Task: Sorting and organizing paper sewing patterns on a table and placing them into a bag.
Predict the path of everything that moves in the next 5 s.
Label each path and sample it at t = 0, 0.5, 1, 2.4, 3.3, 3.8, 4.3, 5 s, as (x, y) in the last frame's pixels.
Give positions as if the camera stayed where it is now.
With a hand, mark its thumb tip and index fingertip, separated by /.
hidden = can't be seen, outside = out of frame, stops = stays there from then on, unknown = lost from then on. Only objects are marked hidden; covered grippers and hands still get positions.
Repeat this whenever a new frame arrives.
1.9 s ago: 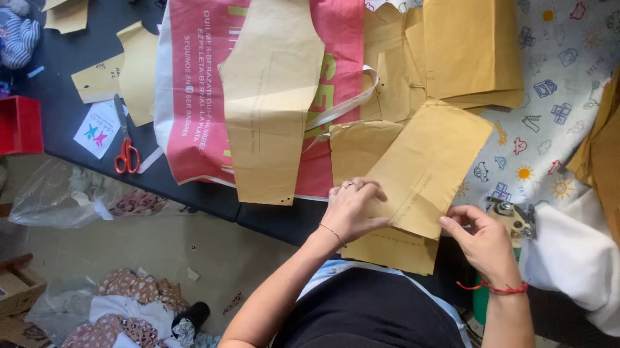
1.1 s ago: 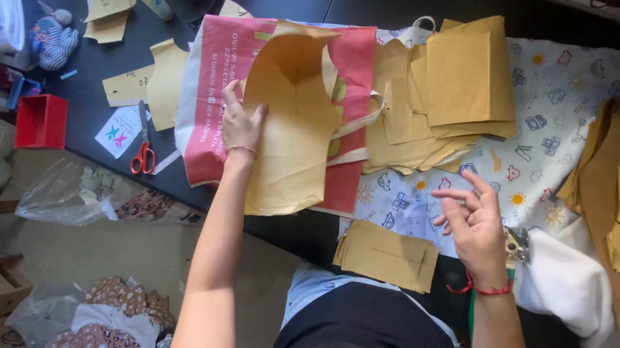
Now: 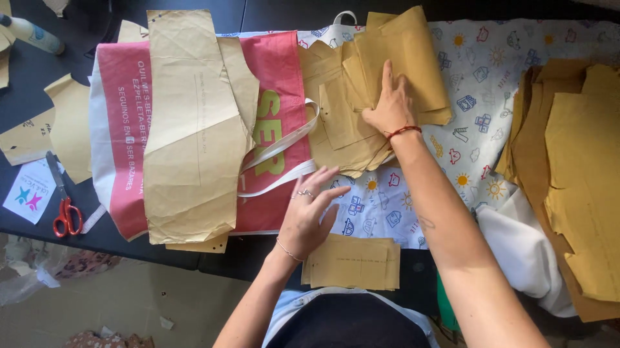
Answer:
large folded yellow paper pattern: (402, 66) (504, 102) (472, 210) outside hidden hidden hidden hidden
wide folded yellow paper pattern: hidden (389, 92) (372, 137) (395, 144) outside outside stops
stack of yellow paper patterns: (344, 111) (344, 111) (344, 111) (344, 111) (344, 111) (344, 111) (392, 110) (503, 152)
left hand: (334, 207)/(350, 190) (399, 224)/(407, 208) (397, 190)/(395, 190) (379, 186)/(363, 166) (369, 206)/(388, 205) (334, 172)/(359, 140) (352, 163)/(374, 147) (339, 194)/(343, 190)
right hand: (370, 111)/(389, 60) (473, 156)/(510, 130) (469, 270)/(491, 244) (497, 195)/(464, 181) outside unknown

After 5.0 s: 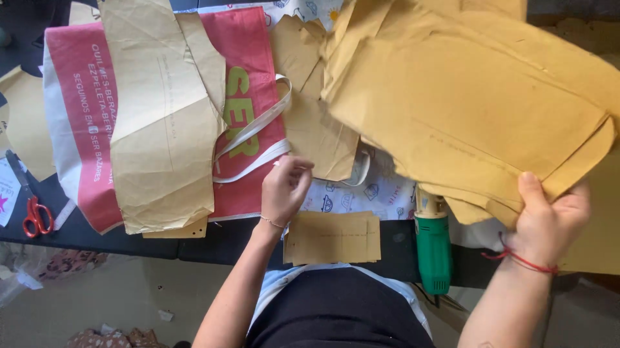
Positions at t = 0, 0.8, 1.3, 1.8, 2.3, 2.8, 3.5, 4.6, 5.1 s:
stack of yellow paper patterns: (470, 111) (376, 105) (376, 105) (376, 105) (376, 105) (376, 105) (376, 105) hidden hidden
yellow bodice paper pattern: hidden (345, 116) (341, 106) (386, 138) (615, 167) outside hidden hidden hidden
yellow bodice paper pattern: hidden hidden hidden hidden (362, 110) (393, 123) (572, 159) (595, 182) hidden
small yellow bodice paper pattern: hidden hidden hidden hidden hidden hidden (347, 93) (410, 97) (592, 172)
left hand: (313, 171)/(317, 167) (353, 207)/(357, 170) (321, 182)/(335, 182) (389, 222)/(398, 212) (355, 217)/(365, 184) (394, 216)/(407, 208) (327, 167)/(348, 149) (395, 178)/(409, 168) (377, 152)/(391, 131)
right hand: (519, 171)/(553, 156) (378, 210)/(378, 200) (397, 205)/(397, 188) (406, 195)/(406, 188) outside (443, 199)/(436, 174) outside (475, 202)/(496, 174) outside

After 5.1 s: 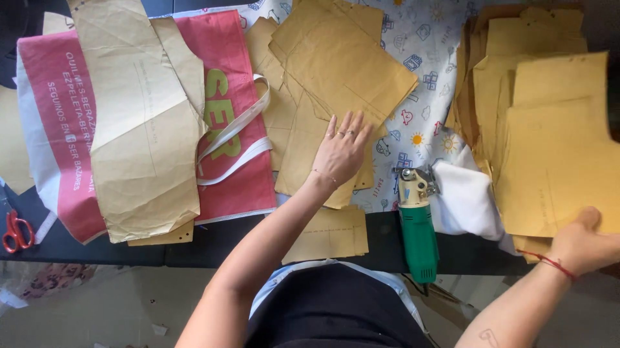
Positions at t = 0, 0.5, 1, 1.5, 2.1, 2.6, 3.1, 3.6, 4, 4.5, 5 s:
small yellow bodice paper pattern: (562, 155) (545, 165) stops
bunch of short tan paper patterns: (344, 63) (344, 63) (344, 56) (336, 53) (351, 61) (316, 44) (160, 127) (167, 142) (167, 142) (167, 142) hidden
tan trouser-leg paper pattern: (312, 159) (312, 159) (312, 159) (312, 159) (312, 159) (312, 159) (312, 159) (329, 93) (203, 56) (181, 138) (143, 123)
tan trouser-leg paper pattern: hidden hidden hidden hidden hidden hidden hidden hidden (338, 112) (338, 95) (259, 158)
left hand: (359, 146)/(370, 125) (364, 140)/(374, 109) (366, 143)/(363, 109) (342, 119)/(351, 85) (291, 92)/(310, 63) (257, 74)/(272, 71) (135, 194)/(148, 205) (298, 178)/(326, 153) (101, 120)/(83, 124) (178, 227)/(184, 215) (165, 239)/(153, 204)
right hand: (595, 213)/(609, 228) (423, 121)/(438, 98) (395, 83)/(409, 77) (398, 89)/(401, 83) (408, 105)/(405, 102) (382, 134)/(380, 120) (376, 159)/(377, 144) (359, 157)/(371, 137) (359, 162)/(373, 143) (362, 171)/(367, 149) (243, 207)/(249, 195)

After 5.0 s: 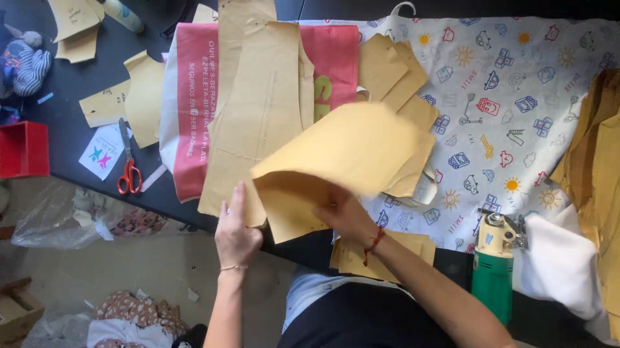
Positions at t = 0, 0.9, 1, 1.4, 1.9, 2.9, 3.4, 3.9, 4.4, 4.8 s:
pink tote bag: (260, 114) (260, 114) (260, 114) (260, 114) (250, 105) (254, 112) (266, 108) (261, 113) stops
tan trouser-leg paper pattern: (339, 164) (253, 143) stops
bunch of assorted tan paper patterns: (392, 82) (392, 82) (392, 82) (392, 86) (438, 103) (442, 105) (454, 142) (442, 125) stops
tan sleeve paper pattern: hidden hidden hidden hidden hidden hidden hidden (487, 143) (491, 151) (557, 133)
tan paper pattern with folded end: hidden hidden hidden hidden hidden hidden hidden hidden (427, 227) (448, 188)
left hand: (242, 216)/(244, 183) (340, 156)/(336, 116) (368, 169)/(351, 116) (328, 160)/(332, 111) (303, 152)/(308, 147) (313, 152)/(321, 142) (355, 165)/(374, 157) (396, 189)/(411, 191) (417, 226)/(412, 196) (401, 236)/(389, 225)
right hand: (315, 207)/(321, 197) (413, 146)/(441, 126) (409, 129)/(447, 110) (379, 97)/(397, 82) (467, 121)/(477, 112) (474, 123)/(486, 113) (500, 118)/(526, 108) (429, 215)/(450, 171) (451, 223)/(460, 202) (547, 229)/(548, 221)

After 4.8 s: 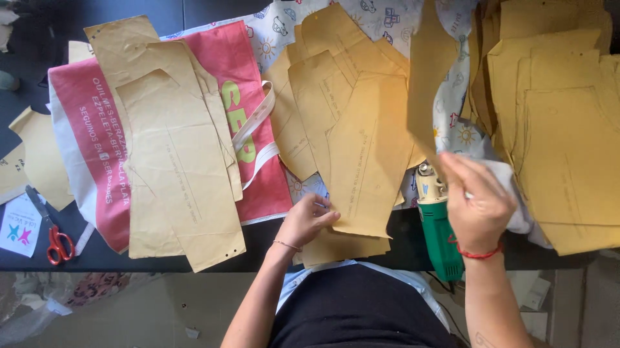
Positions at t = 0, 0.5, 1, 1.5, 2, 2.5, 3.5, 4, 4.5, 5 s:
tan paper pattern with folded end: (368, 155) (356, 155) (177, 165) (162, 162) (162, 162) (162, 162) hidden hidden hidden hidden
curved tan paper pattern: hidden hidden (338, 129) (338, 129) (359, 97) (440, 71) hidden hidden hidden hidden
narrow tan paper pattern: hidden hidden hidden hidden hidden (350, 92) (175, 165) (172, 174) stops
tapered tan paper pattern: hidden hidden hidden hidden hidden hidden (348, 109) (348, 101) (431, 63) hidden
tapered tan paper pattern: hidden hidden hidden hidden hidden hidden hidden hidden (323, 91) (356, 96)
left hand: (340, 214)/(329, 207) (339, 178)/(322, 169) (169, 209)/(157, 194) (151, 206)/(130, 189) (302, 173)/(271, 157) (344, 148)/(323, 128) (143, 188)/(120, 163) (308, 175)/(307, 134) (301, 139)/(303, 130) (337, 127)/(326, 111)
right hand: (446, 168)/(443, 160) (356, 238)/(342, 219) (366, 212)/(363, 195) (367, 221)/(359, 185) (416, 173)/(413, 171) (412, 150)/(395, 142) (384, 145)/(393, 132) (368, 119)/(399, 107) (455, 82)/(457, 77) (383, 96)/(390, 88)

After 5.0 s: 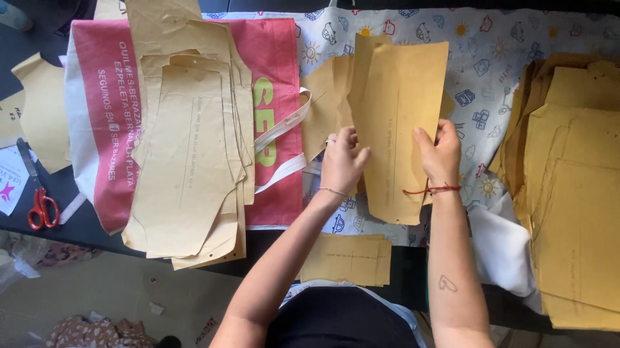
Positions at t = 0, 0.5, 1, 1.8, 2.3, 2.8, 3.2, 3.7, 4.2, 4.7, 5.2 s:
tapered tan paper pattern: (399, 126) (205, 115) (193, 181) hidden hidden hidden hidden hidden hidden hidden hidden
small tan leg paper pattern: hidden (373, 134) (447, 117) hidden hidden hidden hidden hidden hidden hidden hidden
small tan leg paper pattern: hidden (428, 107) (428, 107) (229, 137) (185, 164) (185, 164) (185, 164) hidden hidden hidden hidden
small tan sleeve paper pattern: hidden (327, 103) (327, 103) (327, 103) (333, 103) (387, 128) (296, 120) (170, 171) (166, 168) stops
brown paper pattern with punched holes: hidden hidden hidden hidden hidden (274, 105) (274, 105) (274, 105) (274, 105) (249, 105) (252, 92)
left hand: (369, 150)/(360, 130) (165, 155)/(144, 130) (306, 181)/(302, 161) (182, 239)/(172, 231) (312, 198)/(303, 175) (249, 184)/(247, 164) (277, 192)/(280, 174) (280, 183)/(278, 162) (233, 186)/(222, 153) (222, 190)/(195, 147) (222, 186)/(188, 147)
right hand: (420, 128)/(429, 122) (401, 157)/(412, 144) (429, 158)/(433, 155) (258, 168)/(270, 134) (324, 139)/(327, 127) (407, 140)/(411, 136) (315, 170)/(312, 159) (229, 163)/(213, 156) (269, 156)/(279, 141) (228, 125)/(251, 117) (224, 125)/(244, 127)

